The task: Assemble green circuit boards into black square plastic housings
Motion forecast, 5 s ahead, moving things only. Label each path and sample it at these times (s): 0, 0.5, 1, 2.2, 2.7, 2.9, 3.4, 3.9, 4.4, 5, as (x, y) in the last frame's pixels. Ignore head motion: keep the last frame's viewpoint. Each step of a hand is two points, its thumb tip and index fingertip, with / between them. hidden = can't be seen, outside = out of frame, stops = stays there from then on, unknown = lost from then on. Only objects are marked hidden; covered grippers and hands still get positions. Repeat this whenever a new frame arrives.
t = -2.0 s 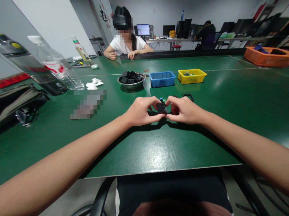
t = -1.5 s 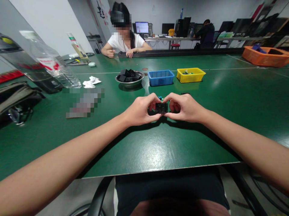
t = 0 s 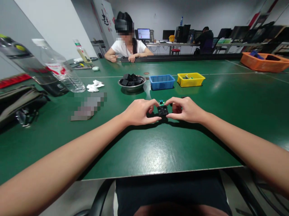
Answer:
left hand: (160, 119)/(157, 110) (158, 118)/(156, 112) (158, 117)/(156, 111) (159, 115)/(156, 110) (159, 114)/(156, 109) (158, 115)/(156, 109) (158, 115)/(157, 110) (158, 115)/(156, 110) (157, 115)/(157, 110) (158, 112)/(152, 114)

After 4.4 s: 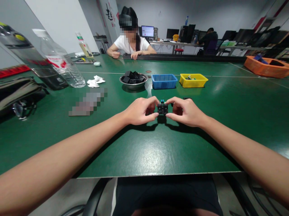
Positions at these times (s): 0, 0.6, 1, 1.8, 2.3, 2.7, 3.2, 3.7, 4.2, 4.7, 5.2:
left hand: (158, 115)/(157, 110) (158, 112)/(153, 114) stops

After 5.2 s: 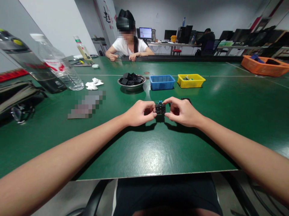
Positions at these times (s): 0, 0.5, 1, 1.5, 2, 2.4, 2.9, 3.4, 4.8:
black square plastic housing: (160, 109) (160, 109) (160, 108) (161, 109) (160, 109) (160, 109) (161, 109) (160, 108) (153, 103)
green circuit board with blue component: (160, 102) (160, 102) (160, 102) (160, 102) (160, 102) (160, 102) (160, 102) (160, 102) (159, 112)
left hand: (157, 115)/(151, 116) (157, 115)/(151, 116) (157, 114)/(151, 116) (157, 115)/(151, 116) (158, 115)/(152, 116) (157, 115)/(152, 115) (157, 115)/(152, 116) (158, 115)/(152, 115) (152, 108)/(151, 102)
right hand: (165, 115)/(163, 107) (165, 115)/(163, 107) (165, 115)/(163, 107) (165, 115)/(163, 107) (165, 115)/(163, 107) (165, 115)/(163, 107) (165, 115)/(163, 107) (165, 115)/(163, 106) (162, 116)/(160, 115)

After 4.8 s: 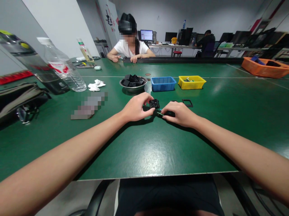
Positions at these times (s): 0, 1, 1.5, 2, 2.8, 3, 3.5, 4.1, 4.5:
black square plastic housing: (154, 104) (158, 112) (157, 113) (159, 114) stops
green circuit board with blue component: (161, 113) (164, 104) stops
left hand: (153, 109)/(152, 103) (157, 117)/(156, 112) (157, 117)/(156, 113) (159, 120)/(156, 115) (161, 121)/(154, 119) stops
right hand: (163, 117)/(162, 116) (168, 106)/(165, 108) (167, 109)/(164, 110) (163, 122)/(159, 112) (163, 122)/(162, 114) (163, 123)/(164, 118) stops

